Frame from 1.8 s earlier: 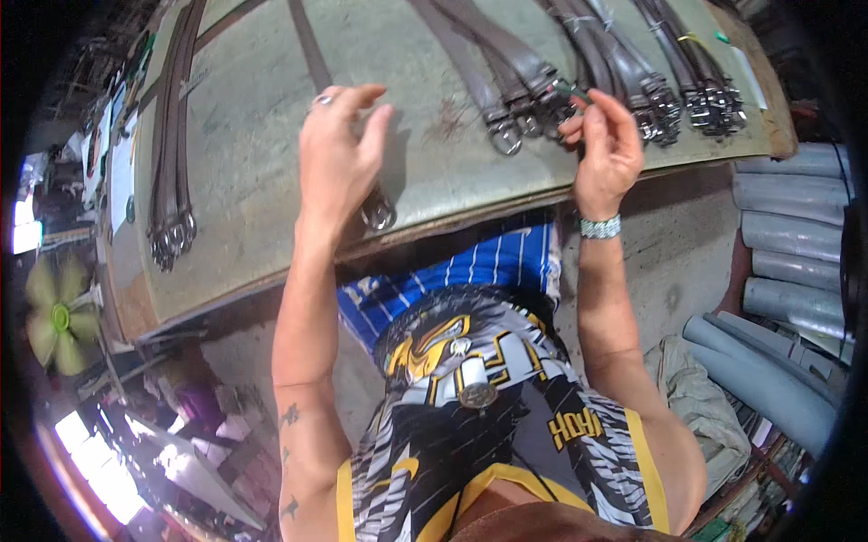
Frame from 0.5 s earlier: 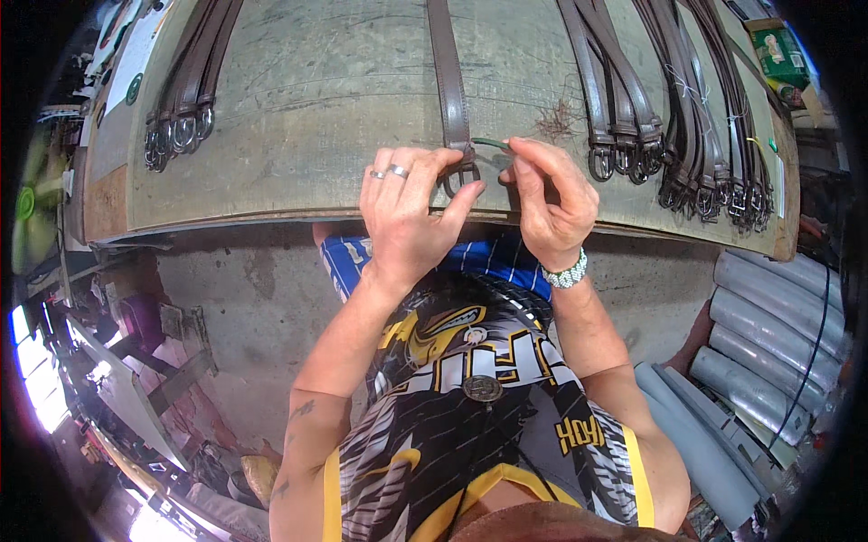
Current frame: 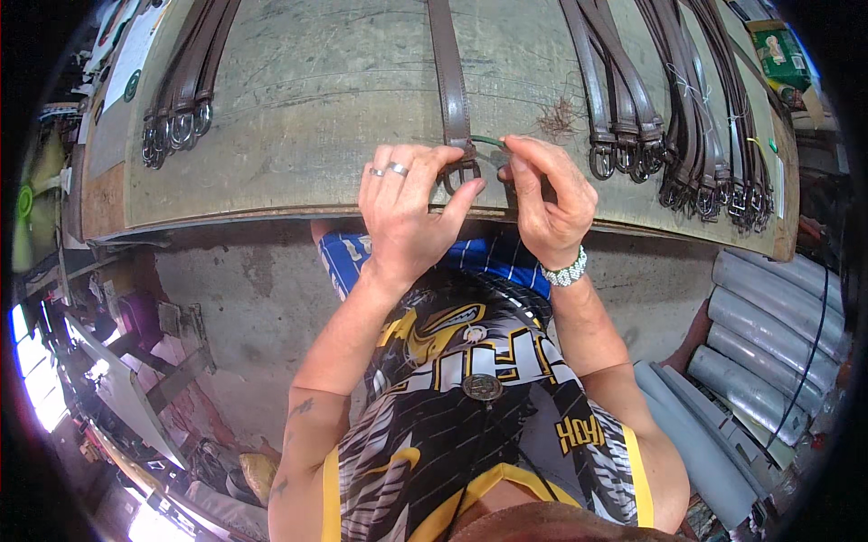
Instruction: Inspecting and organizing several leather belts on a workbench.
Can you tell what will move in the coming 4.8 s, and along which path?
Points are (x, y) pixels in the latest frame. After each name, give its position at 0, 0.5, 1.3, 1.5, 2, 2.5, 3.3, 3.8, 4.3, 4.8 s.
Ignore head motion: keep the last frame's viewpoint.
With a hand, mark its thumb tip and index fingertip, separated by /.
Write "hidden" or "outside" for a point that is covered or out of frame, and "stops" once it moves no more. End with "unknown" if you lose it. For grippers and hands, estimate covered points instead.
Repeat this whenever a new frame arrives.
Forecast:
brown leather belt with metal buckle: (450, 88) (452, 88) (450, 89) (451, 87) (458, 83) (456, 85) (450, 50) stops
green smoldering coil stick: (490, 141) (487, 140) (485, 140) (489, 139) (578, 116) (599, 150) (578, 137) (507, 143) (489, 148) (488, 147)
left hand: (469, 185)/(455, 158) (469, 184)/(454, 158) (468, 183)/(455, 159) (468, 182)/(455, 157) (468, 158)/(466, 141) (461, 153)/(463, 141) (478, 134)/(462, 127) (486, 126)/(468, 122) stops
right hand: (516, 158)/(511, 140) (516, 157)/(510, 141) (517, 156)/(509, 141) (520, 156)/(514, 139) (599, 144)/(603, 121) (614, 172)/(618, 152) (600, 162)/(603, 137) (539, 158)/(533, 138) (520, 159)/(511, 145) (519, 159)/(509, 144)

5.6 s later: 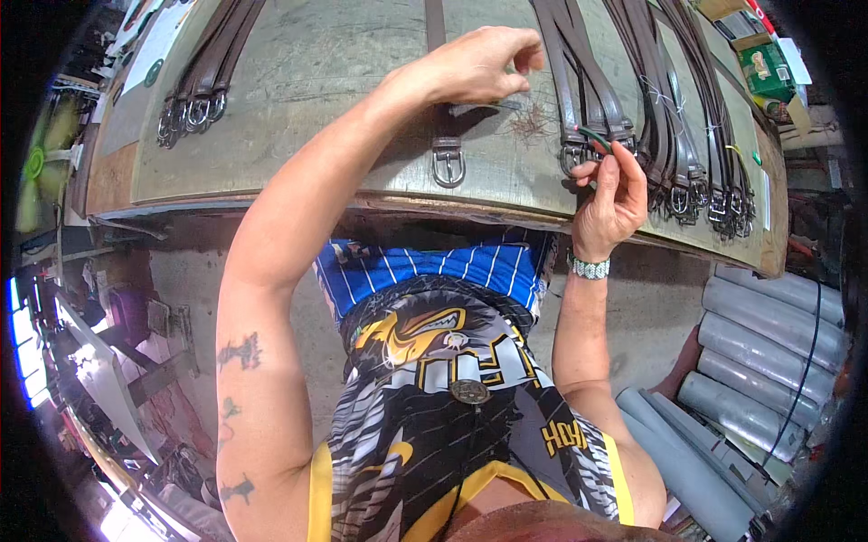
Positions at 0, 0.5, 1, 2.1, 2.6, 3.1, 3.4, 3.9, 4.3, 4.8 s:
brown leather belt with metal buckle: (442, 119) (442, 73) (437, 73) (436, 64) (437, 64) (434, 65) (436, 52) (443, 92) (443, 92) (426, 4)
green smoldering coil stick: (595, 137) (592, 140) (587, 139) (477, 147) (475, 146) (481, 144) (546, 125) (586, 134) (588, 128) (589, 154)
left hand: (538, 75)/(526, 62) (448, 151)/(463, 144) (448, 150)/(449, 142) (465, 137)/(454, 129) (466, 137)/(453, 128) (464, 133)/(453, 131) (469, 110)/(456, 117) (463, 46)/(449, 42) (433, 102)/(414, 93) (470, 164)/(440, 126)
right hand: (609, 160)/(614, 142) (605, 164)/(609, 145) (602, 162)/(607, 142) (506, 160)/(497, 144) (503, 160)/(493, 144) (513, 157)/(506, 139) (570, 149)/(570, 128) (601, 157)/(607, 138) (600, 153)/(605, 134) (604, 160)/(606, 141)

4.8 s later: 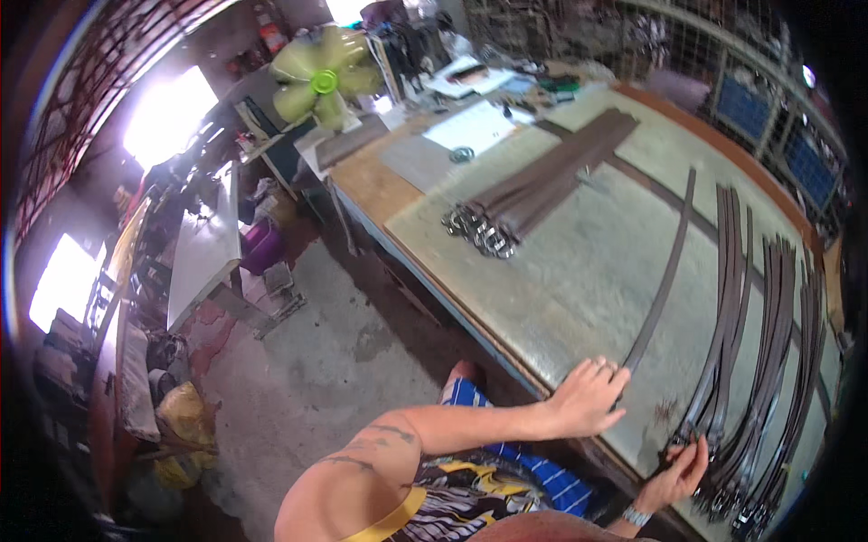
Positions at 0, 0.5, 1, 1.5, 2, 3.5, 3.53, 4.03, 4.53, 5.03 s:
brown leather belt with metal buckle: (665, 287) (655, 268) (648, 288) (648, 288) (648, 288) (648, 288) (648, 288) (648, 288) (648, 288) (622, 335)
green smoldering coil stick: (688, 440) (694, 427) (686, 436) (682, 423) (679, 417) (695, 419) (698, 417) (701, 417) (695, 422) (693, 420)
left hand: (618, 410)/(622, 375) (597, 348)/(603, 341) (537, 435)/(533, 425) (475, 457)/(480, 453) (472, 446)/(465, 445) (480, 454)/(494, 459) (481, 455)/(495, 460) (462, 387)/(462, 379) (533, 425)/(543, 412) (594, 383)/(575, 366)
right hand: (694, 448)/(703, 436) (695, 436)/(702, 427) (689, 450)/(698, 437) (682, 443)/(689, 431) (678, 435)/(685, 424) (696, 437)/(706, 426) stops

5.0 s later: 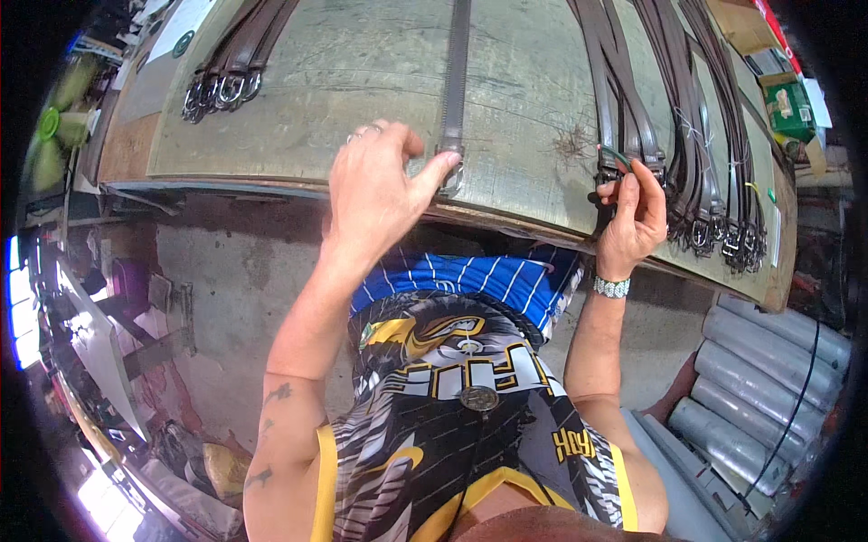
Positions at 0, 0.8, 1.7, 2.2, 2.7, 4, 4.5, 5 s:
brown leather belt with metal buckle: (456, 88) (469, 21) (499, 51) (496, 72) (498, 72) (495, 131) (496, 48) (503, 131)
green smoldering coil stick: (616, 154) (608, 159) (602, 139) (532, 146) (520, 148) (676, 180) (671, 182) (573, 146)
left hand: (451, 162)/(413, 156) (459, 145)/(435, 150) (510, 133)/(486, 132) (517, 132)/(493, 131) (519, 132)/(494, 131) (576, 104)/(569, 95) (516, 139)/(509, 128) (522, 122)/(508, 121)
right hand: (631, 176)/(633, 159) (616, 174)/(618, 157) (621, 166)/(623, 147) (558, 163)/(553, 143) (545, 163)/(539, 147) (683, 203)/(689, 189) (676, 203)/(682, 188) (595, 167)/(594, 146)

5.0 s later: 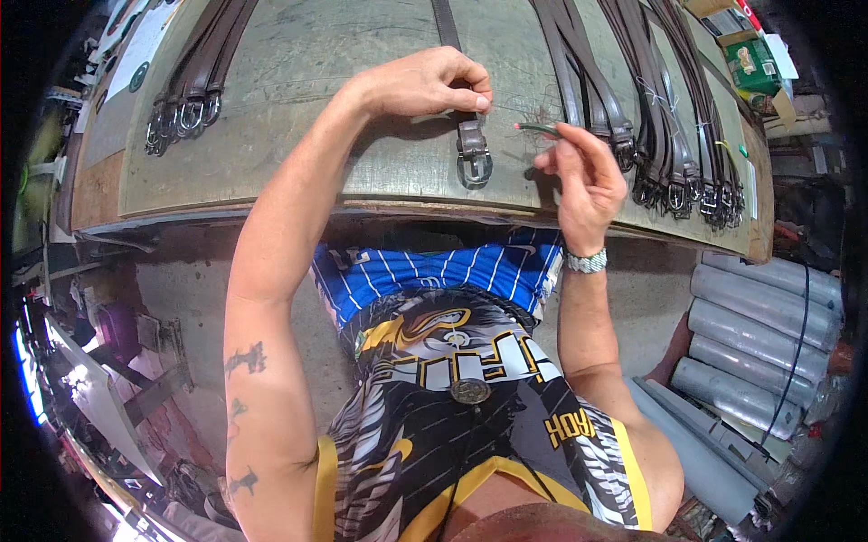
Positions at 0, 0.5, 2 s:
green smoldering coil stick: (538, 127) (502, 128) (587, 125)
left hand: (485, 110)/(470, 112) (493, 110)/(482, 111) (490, 75)/(480, 56)
right hand: (563, 146)/(560, 125) (529, 140)/(521, 125) (601, 148)/(605, 129)

